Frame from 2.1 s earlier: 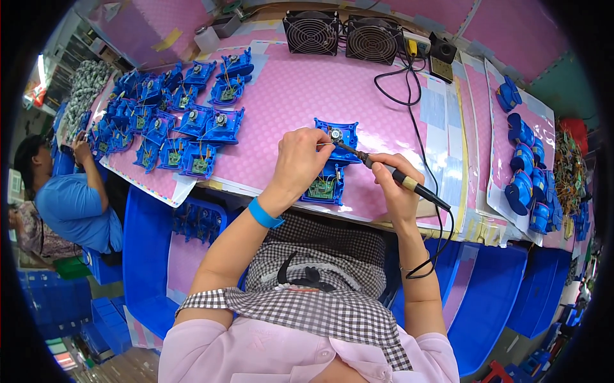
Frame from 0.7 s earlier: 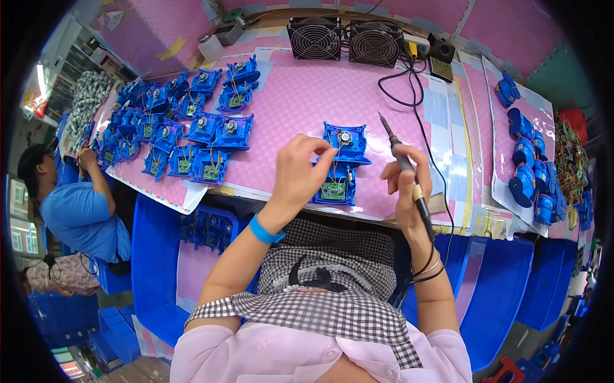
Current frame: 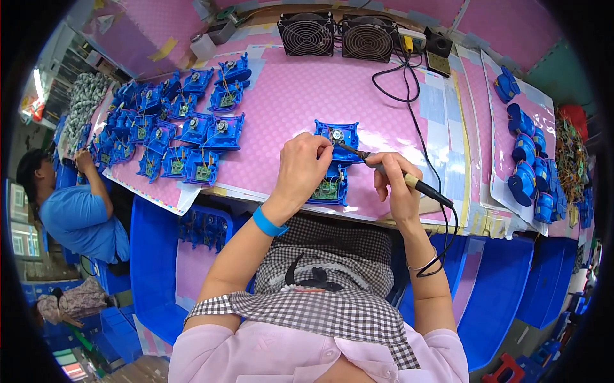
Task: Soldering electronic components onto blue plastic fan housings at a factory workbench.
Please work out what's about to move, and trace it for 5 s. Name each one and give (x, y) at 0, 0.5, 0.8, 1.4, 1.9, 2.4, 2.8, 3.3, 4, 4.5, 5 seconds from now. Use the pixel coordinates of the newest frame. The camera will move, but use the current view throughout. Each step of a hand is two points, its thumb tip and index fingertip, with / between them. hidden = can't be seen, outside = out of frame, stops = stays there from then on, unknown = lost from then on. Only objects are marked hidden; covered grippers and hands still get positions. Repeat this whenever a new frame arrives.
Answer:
soldering iron: (395, 173) (423, 168) (416, 175) (291, 87) (510, 74) (477, 64) (397, 126) (405, 142) (396, 187) (384, 123) (379, 150)
blue housing half with speaker: (338, 140) (338, 140) (338, 140) (279, 77) (265, 76) stops
blue housing half with circuit board: (327, 188) (327, 188) (327, 188) (272, 103) (263, 108) stops
blue housing half with speaker: (509, 82) (509, 82) (509, 82) (509, 82) (487, 61) (471, 48) (337, 138) (369, 137) (329, 115) (343, 115) (354, 132)
blue housing half with circuit board: (503, 88) (503, 88) (503, 88) (503, 88) (478, 68) (460, 55) (347, 153) (377, 151) (346, 190) (350, 177) (324, 187)
left hand: (328, 148)/(326, 145) (329, 146)/(326, 144) (329, 147)/(327, 146) (258, 166)/(265, 171) (257, 174)/(270, 181) (283, 164)/(285, 171) (333, 155)/(331, 147) (369, 138)/(366, 138) (309, 178)/(303, 190) (328, 177)/(311, 182) (314, 191)/(298, 203)
right hand: (388, 153)/(370, 162) (424, 158)/(404, 147) (392, 176)/(393, 171) (265, 119)/(284, 96) (506, 71)/(513, 72) (451, 62)/(475, 63) (366, 118)/(387, 106) (385, 131)/(401, 129) (381, 174)/(390, 176) (366, 124)/(373, 124) (366, 155)/(369, 155)

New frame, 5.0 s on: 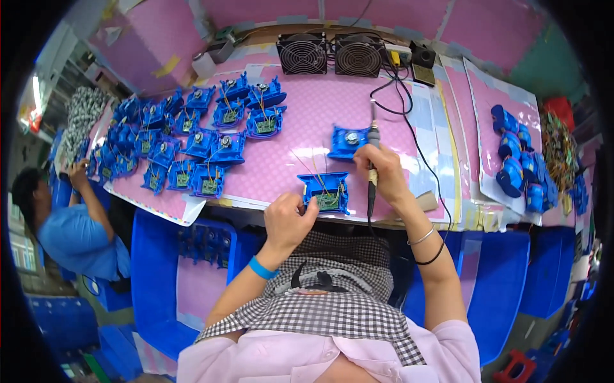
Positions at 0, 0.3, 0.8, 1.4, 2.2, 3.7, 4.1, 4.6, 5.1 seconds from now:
soldering iron: (373, 158) (420, 167) (393, 179) (399, 175) (406, 169) (401, 168) stops
blue housing half with speaker: (350, 143) (333, 151) stops
left hand: (315, 199)/(300, 211) (282, 159)/(282, 165) (299, 145)/(305, 141) (318, 163)/(319, 158) (330, 161)/(330, 157) (331, 154)/(325, 147) (335, 164)/(334, 158) stops
right hand: (361, 164)/(365, 163) (416, 168)/(404, 157) (379, 175)/(375, 167) unknown

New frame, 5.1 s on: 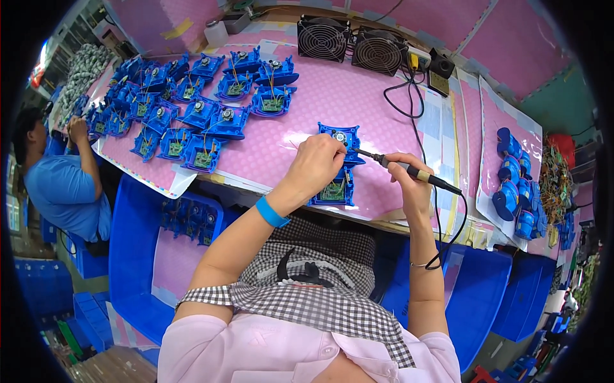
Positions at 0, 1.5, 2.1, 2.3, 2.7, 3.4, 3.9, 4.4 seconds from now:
soldering iron: (406, 169) (406, 171) (402, 172) (401, 173) (408, 174) (417, 174) (409, 173) (395, 173)
left hand: (342, 155)/(341, 151) (343, 153)/(342, 151) (343, 154)/(342, 151) (342, 153)/(341, 151) (341, 152)/(340, 152) (334, 145)/(333, 142) (321, 146)/(314, 144) (331, 147)/(327, 143)
right hand: (391, 166)/(388, 157) (391, 169)/(388, 159) (390, 171)/(387, 161) (390, 171)/(388, 162) (395, 170)/(392, 161) (404, 168)/(404, 157) (393, 169)/(393, 157) (376, 166)/(376, 156)

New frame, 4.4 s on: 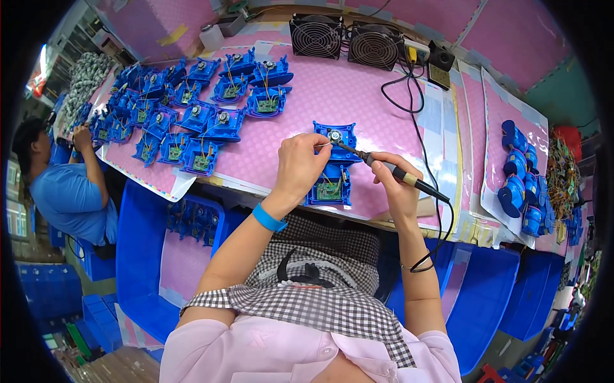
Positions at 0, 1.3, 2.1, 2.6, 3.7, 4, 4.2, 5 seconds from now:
soldering iron: (393, 170) (393, 169) (351, 175) (337, 90) (405, 170) (393, 171) (373, 198) (385, 177)
blue housing half with speaker: (335, 140) (335, 140) (335, 140) (318, 75) (314, 70) stops
blue housing half with circuit board: (328, 188) (328, 188) (325, 184) (302, 107) (306, 99) stops
blue housing half with speaker: (514, 196) (514, 196) (514, 196) (514, 196) (358, 144) (365, 124) (354, 116) (350, 148)
blue housing half with circuit board: (508, 200) (508, 200) (508, 200) (508, 200) (357, 166) (360, 165) (359, 185) (340, 191)
left hand: (327, 146)/(324, 142) (329, 147)/(326, 143) (297, 144)/(294, 141) (270, 140)/(278, 141) (347, 128)/(344, 138) (355, 106)/(351, 113) (331, 116)/(322, 128) (324, 180)/(307, 182)
right hand: (374, 164)/(373, 154) (374, 165)/(373, 155) (337, 205)/(351, 182) (319, 102)/(340, 89) (361, 173)/(392, 166) (363, 178)/(384, 179) (352, 205)/(362, 207) (366, 174)/(380, 174)

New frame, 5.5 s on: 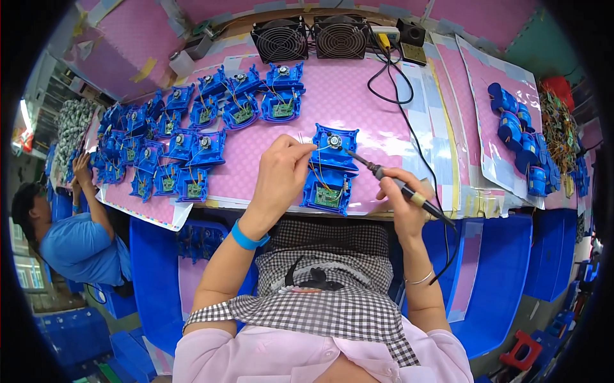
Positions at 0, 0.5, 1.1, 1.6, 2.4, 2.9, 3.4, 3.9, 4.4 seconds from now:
soldering iron: (400, 187) (403, 183) (407, 178) (402, 179) (406, 176) (407, 177) (403, 180) stops
left hand: (307, 153)/(313, 148) (313, 152)/(317, 147) (326, 151)/(329, 144) (335, 152)/(338, 143) (306, 140)/(298, 137) (301, 149)/(297, 153) (327, 155)/(327, 149) (332, 158)/(332, 152) (333, 158)/(334, 153)

